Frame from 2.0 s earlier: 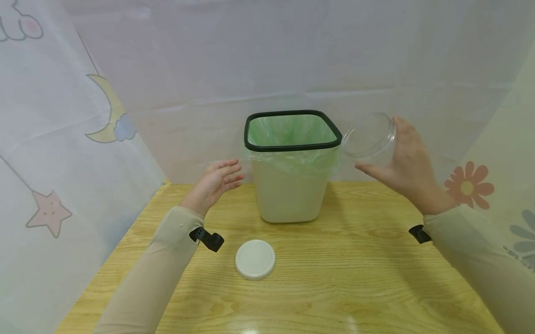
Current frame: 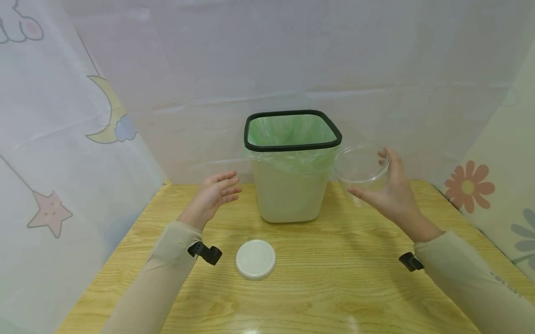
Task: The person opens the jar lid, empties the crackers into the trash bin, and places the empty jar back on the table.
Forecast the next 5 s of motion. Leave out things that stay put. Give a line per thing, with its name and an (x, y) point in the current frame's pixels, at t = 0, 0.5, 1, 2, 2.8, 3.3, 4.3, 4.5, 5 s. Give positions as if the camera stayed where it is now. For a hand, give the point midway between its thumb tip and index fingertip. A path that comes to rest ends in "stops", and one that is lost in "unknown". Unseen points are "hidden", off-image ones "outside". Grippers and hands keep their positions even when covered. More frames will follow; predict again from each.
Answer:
clear plastic jar: (362, 175) (358, 183) (354, 192) (350, 203) (344, 214) (339, 221) (334, 233) (332, 236) (327, 242)
left hand: (241, 176) (240, 179) (239, 183) (242, 190) (240, 195) (241, 197) (240, 205) (240, 206) (240, 209)
right hand: (374, 168) (369, 176) (366, 186) (363, 197) (356, 209) (351, 216) (346, 229) (344, 231) (339, 239)

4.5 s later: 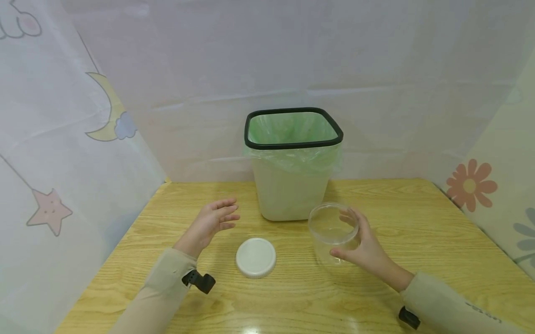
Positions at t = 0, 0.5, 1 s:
clear plastic jar: (333, 235) (328, 241) (326, 245)
right hand: (344, 230) (340, 238) (339, 242)

